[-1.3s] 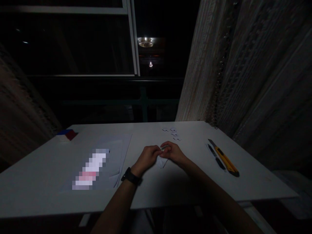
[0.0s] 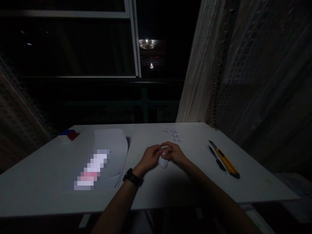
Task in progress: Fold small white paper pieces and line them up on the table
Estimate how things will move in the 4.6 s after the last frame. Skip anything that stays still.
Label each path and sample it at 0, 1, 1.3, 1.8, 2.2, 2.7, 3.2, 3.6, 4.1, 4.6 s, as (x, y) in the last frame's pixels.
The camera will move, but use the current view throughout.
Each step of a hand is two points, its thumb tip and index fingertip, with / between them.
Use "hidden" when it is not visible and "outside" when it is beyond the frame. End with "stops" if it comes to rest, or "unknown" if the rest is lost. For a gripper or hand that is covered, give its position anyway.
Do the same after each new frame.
small folded white paper: (164, 160) (164, 160) (163, 160) (163, 157) (164, 159) (161, 150) (160, 151) (161, 150) (161, 151) (161, 152)
left hand: (162, 151)/(162, 155) (163, 151)/(162, 156) (163, 151)/(162, 155) (162, 149)/(163, 152) (163, 151)/(163, 155) (157, 144)/(157, 149) stops

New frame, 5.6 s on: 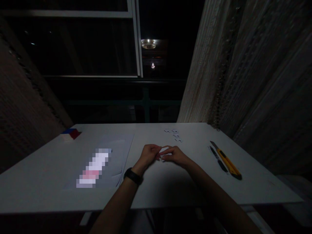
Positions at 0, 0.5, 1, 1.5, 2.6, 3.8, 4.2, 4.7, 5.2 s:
right hand: (163, 160)/(159, 155) (162, 156)/(160, 155) (162, 154)/(162, 154) (162, 155)/(162, 155) (163, 152)/(166, 147) (163, 152)/(164, 147) stops

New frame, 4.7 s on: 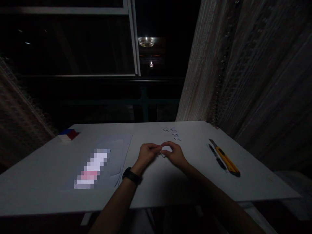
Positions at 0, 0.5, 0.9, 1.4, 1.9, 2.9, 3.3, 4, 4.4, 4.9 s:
right hand: (162, 151)/(161, 147) (161, 152)/(160, 146) (162, 152)/(162, 146) (161, 152)/(161, 145) (160, 152)/(160, 148) (163, 152)/(164, 140) (163, 153)/(163, 144) (164, 153)/(166, 146) (165, 153)/(166, 144) (164, 154)/(164, 144)

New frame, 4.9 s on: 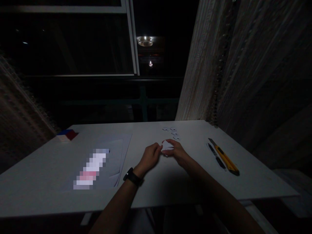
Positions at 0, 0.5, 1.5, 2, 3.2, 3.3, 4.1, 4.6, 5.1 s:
small folded white paper: (167, 147) (166, 147) (162, 148) (165, 154) (166, 156) (167, 156) (162, 147) (160, 145) (159, 151)
left hand: (162, 147)/(161, 153) (161, 147)/(161, 153) (159, 145)/(158, 151) (164, 151)/(160, 157) (164, 154)/(160, 159) (164, 154)/(160, 159) (159, 144)/(158, 147) (159, 144)/(157, 144) (162, 149)/(159, 144)
right hand: (163, 153)/(164, 143) (163, 150)/(164, 141) (163, 147)/(162, 146) (161, 157)/(163, 151) (161, 161)/(161, 149) (162, 161)/(161, 149) (164, 148)/(165, 144) stops

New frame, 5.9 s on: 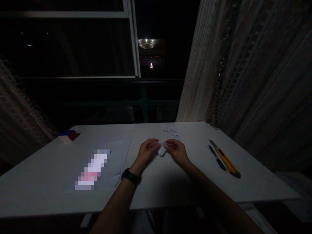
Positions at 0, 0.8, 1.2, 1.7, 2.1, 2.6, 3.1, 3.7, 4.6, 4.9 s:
left hand: (160, 146)/(159, 142) (162, 150)/(160, 146) (161, 149)/(159, 147) (161, 148)/(159, 146) (162, 149)/(160, 146) (159, 146)/(159, 148) (160, 146)/(161, 150) (165, 153)/(164, 149) (165, 154)/(164, 153) (164, 153)/(161, 156)
right hand: (165, 147)/(165, 144) (166, 147)/(165, 145) (164, 147)/(164, 142) (164, 149)/(164, 145) (163, 151)/(166, 142) (163, 153)/(160, 149) (161, 152)/(161, 150) (163, 149)/(164, 145) (162, 153)/(162, 151) (163, 152)/(163, 150)

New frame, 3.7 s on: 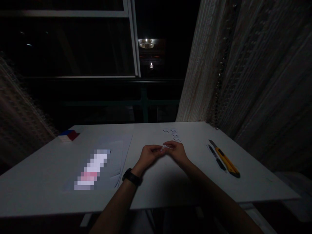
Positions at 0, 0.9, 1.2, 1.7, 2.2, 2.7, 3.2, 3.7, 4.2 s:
left hand: (165, 153)/(164, 149) (165, 154)/(164, 153) (164, 153)/(161, 156) (163, 150)/(162, 158) (163, 150)/(162, 156) (160, 145)/(161, 146) (162, 147)/(162, 146) (160, 147)/(159, 146) (161, 147)/(158, 142)

